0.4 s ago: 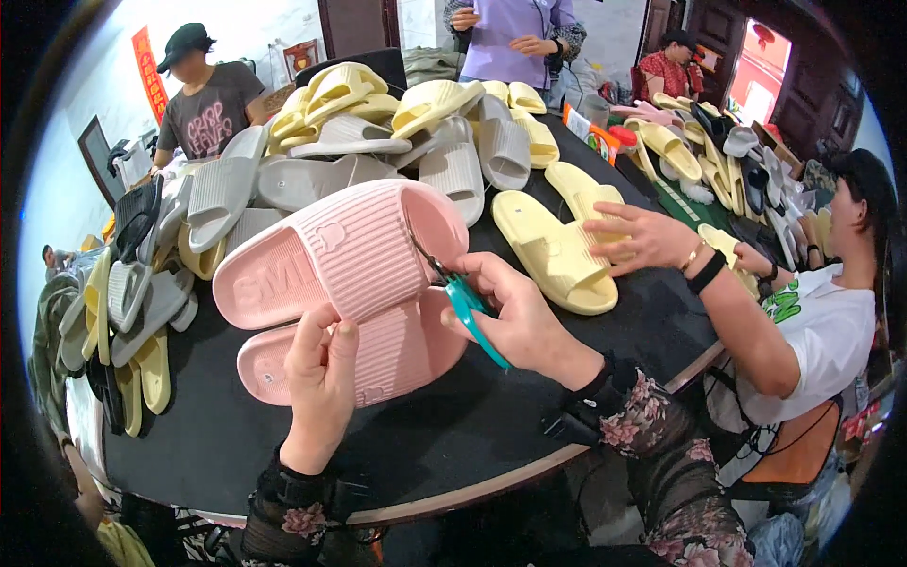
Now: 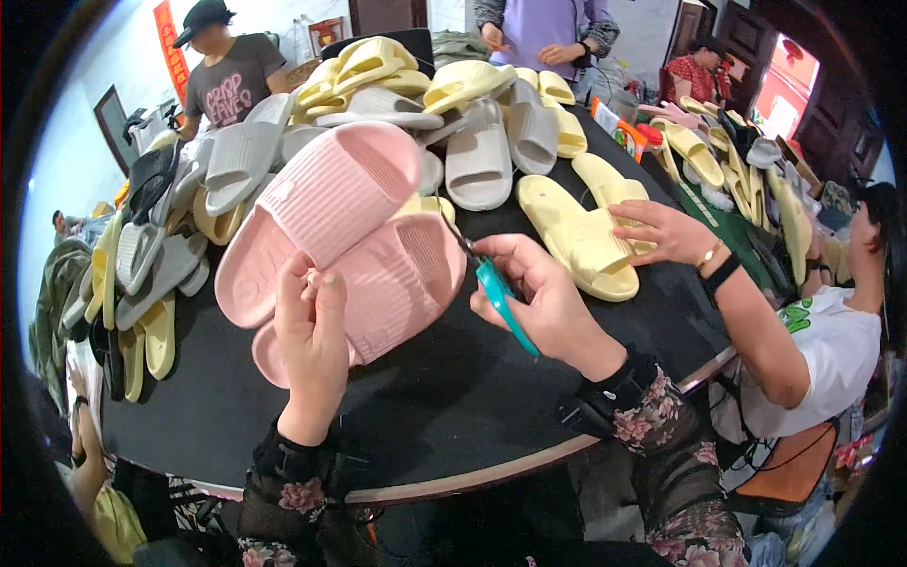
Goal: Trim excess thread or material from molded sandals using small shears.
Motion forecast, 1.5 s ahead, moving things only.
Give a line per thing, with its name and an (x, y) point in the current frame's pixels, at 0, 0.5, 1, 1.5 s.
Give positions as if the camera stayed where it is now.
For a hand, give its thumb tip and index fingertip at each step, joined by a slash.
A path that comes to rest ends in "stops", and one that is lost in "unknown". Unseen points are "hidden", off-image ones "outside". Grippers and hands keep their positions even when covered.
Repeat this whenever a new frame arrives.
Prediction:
small teal-handled shears: (490, 281) (470, 301) (473, 299) (483, 283)
left hand: (327, 277)/(320, 253) (324, 280)/(296, 242) (349, 288)/(317, 247) (367, 294)/(339, 245)
right hand: (470, 298)/(473, 249) (463, 326)/(460, 282) (465, 315)/(463, 274) (468, 298)/(472, 254)

